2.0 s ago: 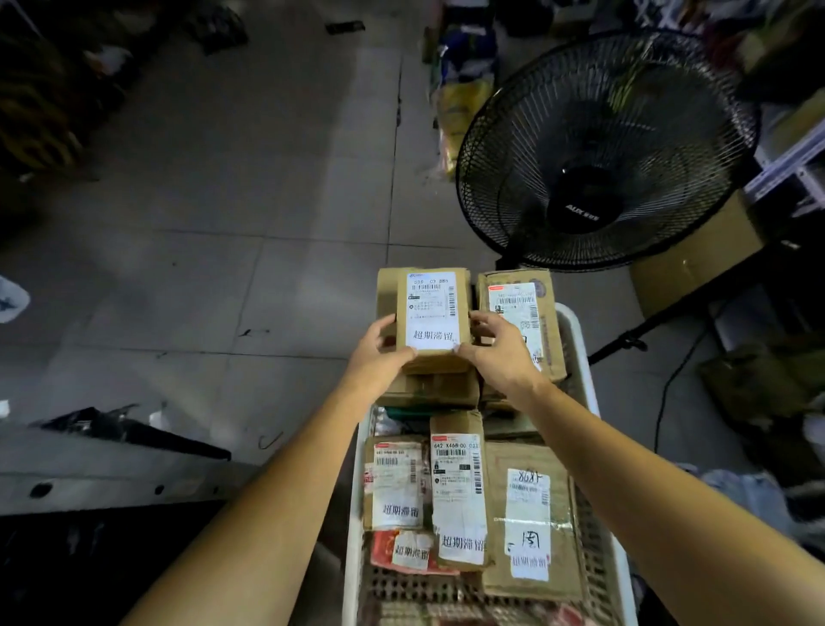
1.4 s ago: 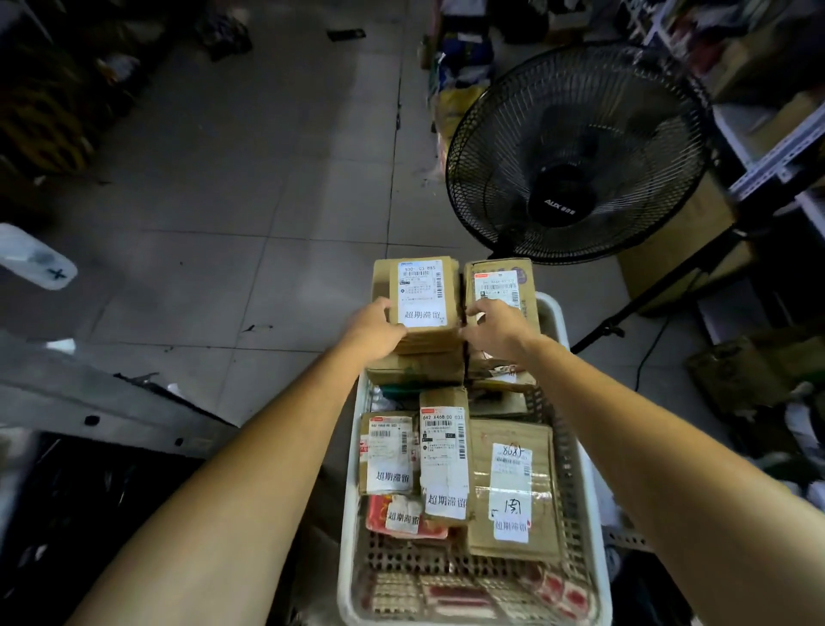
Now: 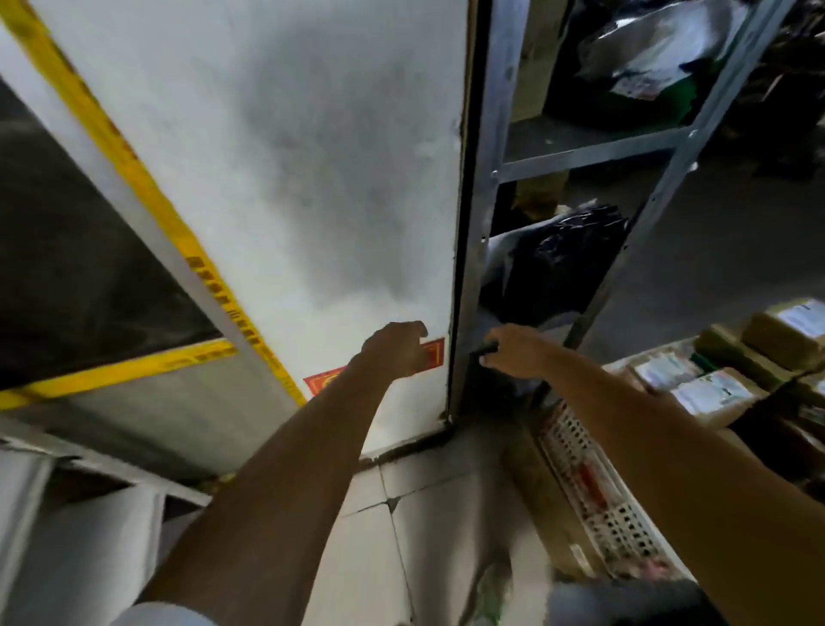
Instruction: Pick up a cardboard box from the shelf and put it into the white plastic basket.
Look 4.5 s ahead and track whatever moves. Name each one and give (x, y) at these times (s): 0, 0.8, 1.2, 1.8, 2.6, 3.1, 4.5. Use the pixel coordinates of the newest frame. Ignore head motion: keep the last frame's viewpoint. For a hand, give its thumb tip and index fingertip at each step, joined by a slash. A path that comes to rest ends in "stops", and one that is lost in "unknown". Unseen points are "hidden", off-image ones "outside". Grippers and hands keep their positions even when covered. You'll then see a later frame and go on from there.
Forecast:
left hand: (429, 355)/(425, 334) outside outside unknown
right hand: (482, 358)/(488, 345) (112, 619)/(105, 593) outside unknown

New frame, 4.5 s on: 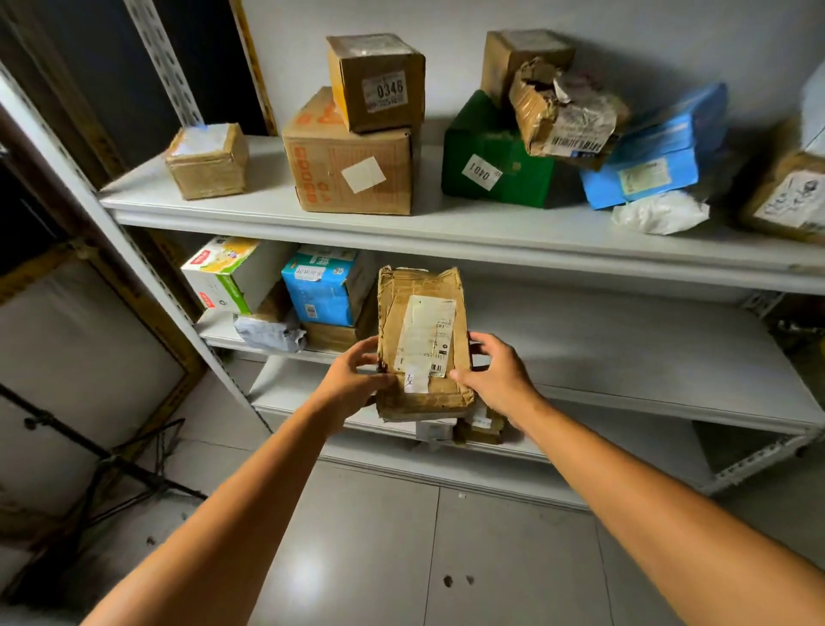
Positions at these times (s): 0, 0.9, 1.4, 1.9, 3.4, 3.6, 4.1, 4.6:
crumpled taped cardboard box: (423, 342) (395, 326) (377, 327) (344, 327) (225, 211) (249, 190) (228, 175) (226, 164)
left hand: (395, 381)/(388, 340) (375, 353)/(351, 313) (347, 360)/(339, 322) (310, 371)/(298, 329) (183, 245)/(173, 210) (206, 218)/(202, 186) (181, 190)/(179, 163) (176, 164)/(176, 144)
right hand: (450, 373)/(469, 334) (431, 357)/(444, 319) (410, 353)/(424, 315) (368, 344)/(379, 301) (251, 228)/(267, 188) (269, 207)/(289, 168) (242, 182)/(262, 149) (243, 161)/(255, 135)

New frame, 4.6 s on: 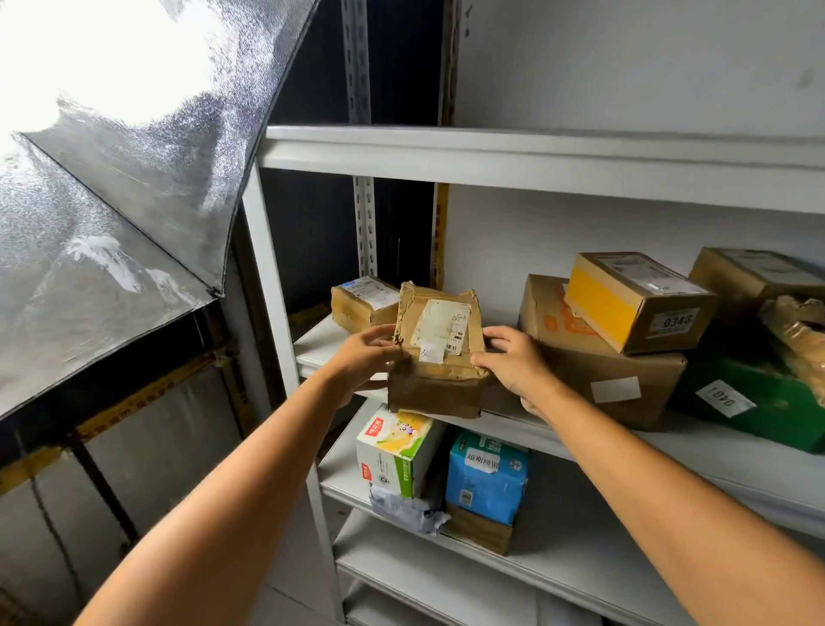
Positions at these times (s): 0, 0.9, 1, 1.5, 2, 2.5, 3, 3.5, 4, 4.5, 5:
blue and teal box: (487, 476) (487, 476) (487, 476) (487, 476) (494, 476) (522, 510) (639, 576) outside outside hidden hidden
left hand: (407, 356)/(401, 329) (452, 606)/(443, 550) (458, 616)/(448, 556) (469, 539)/(456, 495) (464, 508)/(452, 462) (499, 525)/(476, 524) (608, 594)/(584, 559) outside outside unknown
right hand: (472, 360)/(479, 330) (570, 582)/(563, 546) (581, 593)/(571, 552) (547, 540)/(548, 514) (512, 491)/(524, 473) (551, 524)/(564, 517) (682, 615)/(698, 598) outside unknown

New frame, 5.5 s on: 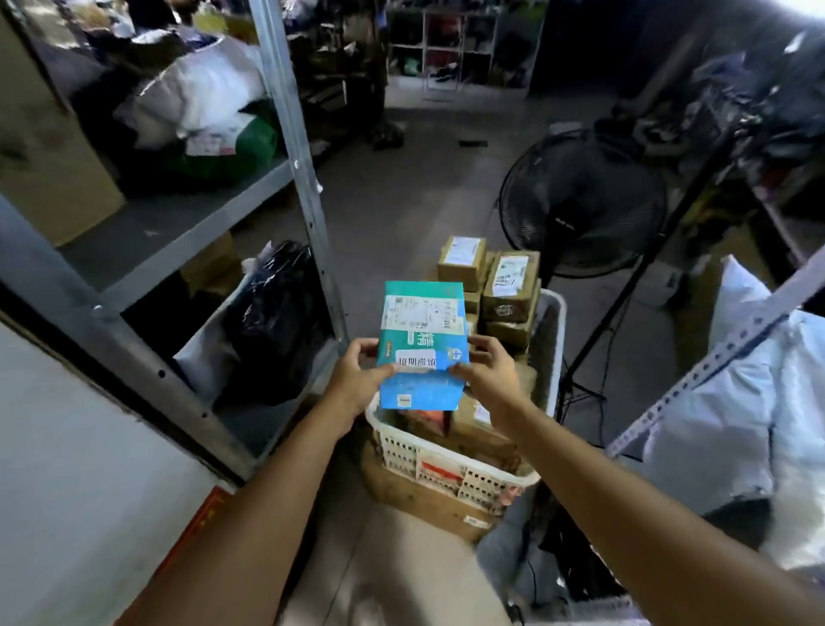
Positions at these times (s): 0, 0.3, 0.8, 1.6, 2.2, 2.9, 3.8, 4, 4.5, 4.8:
blue and teal box: (424, 343) (476, 335) (519, 367) (502, 382) (504, 391) (504, 391) hidden hidden hidden hidden
left hand: (398, 366)/(384, 348) (440, 335)/(430, 316) (500, 354)/(491, 333) (482, 366)/(475, 346) (468, 301)/(470, 291) (291, 338)/(279, 326) unknown
right hand: (451, 368)/(463, 343) (481, 339)/(498, 327) (540, 358)/(553, 347) (526, 371)/(536, 356) (527, 311)/(533, 302) (360, 322)/(355, 309) unknown

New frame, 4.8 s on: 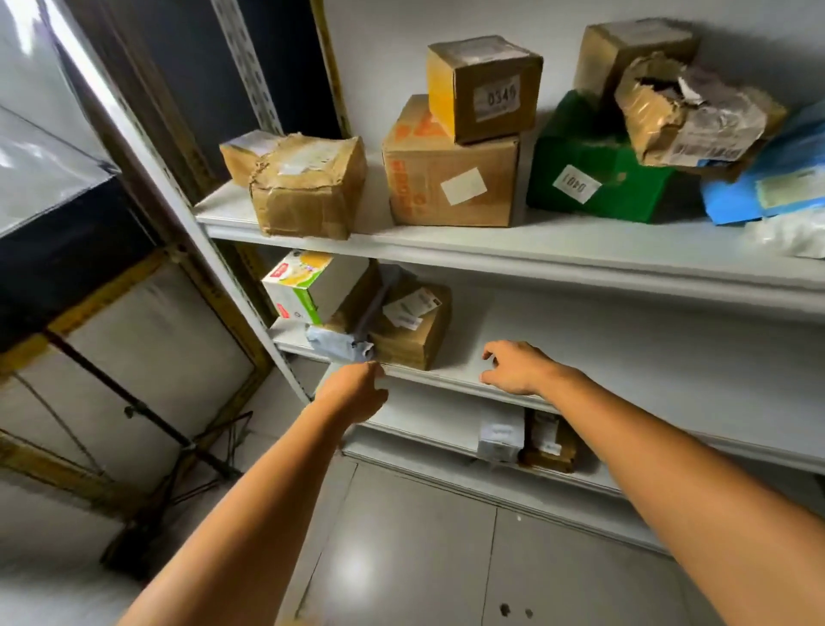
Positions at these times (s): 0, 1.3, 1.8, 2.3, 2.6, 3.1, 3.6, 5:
flat cardboard box with slanted label: (411, 323) (420, 331) (424, 336) (435, 354) (466, 353) (642, 424) outside hidden
left hand: (385, 389)/(382, 372) (405, 351)/(389, 344) (407, 360)/(396, 342) (418, 387)/(407, 359) (444, 385)/(437, 353) (588, 441)/(596, 400) outside unknown
right hand: (481, 375)/(482, 356) (443, 354)/(452, 343) (439, 360)/(459, 336) (454, 382)/(472, 352) (484, 388)/(509, 356) (653, 476)/(692, 447) outside unknown

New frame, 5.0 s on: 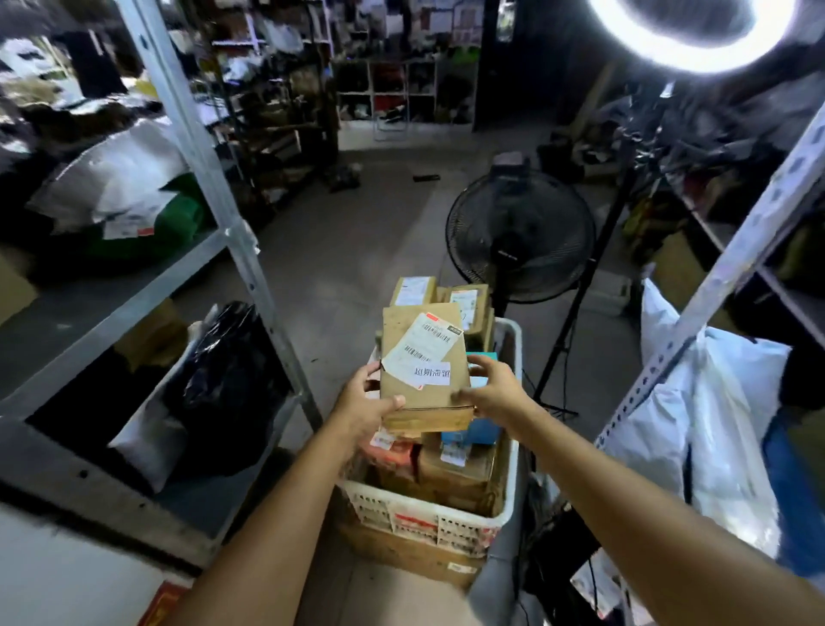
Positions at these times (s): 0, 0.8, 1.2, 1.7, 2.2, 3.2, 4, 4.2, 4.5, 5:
flat cardboard box with slanted label: (424, 365) (467, 295) (465, 295) (467, 301) (457, 301) (451, 299) (451, 299) (451, 299) (451, 299) hidden
left hand: (404, 401)/(380, 364) (439, 299)/(430, 279) (443, 298)/(433, 280) (445, 309)/(436, 290) (435, 310)/(425, 291) (405, 284)/(404, 273) (290, 351)/(278, 340) (230, 426)/(212, 413) outside/(41, 618) outside
right hand: (452, 398)/(457, 357) (473, 301)/(484, 283) (471, 293)/(484, 280) (477, 304)/(489, 284) (468, 301)/(482, 285) (455, 287)/(463, 273) (352, 331)/(351, 312) (304, 376)/(300, 361) (177, 528)/(177, 494) outside

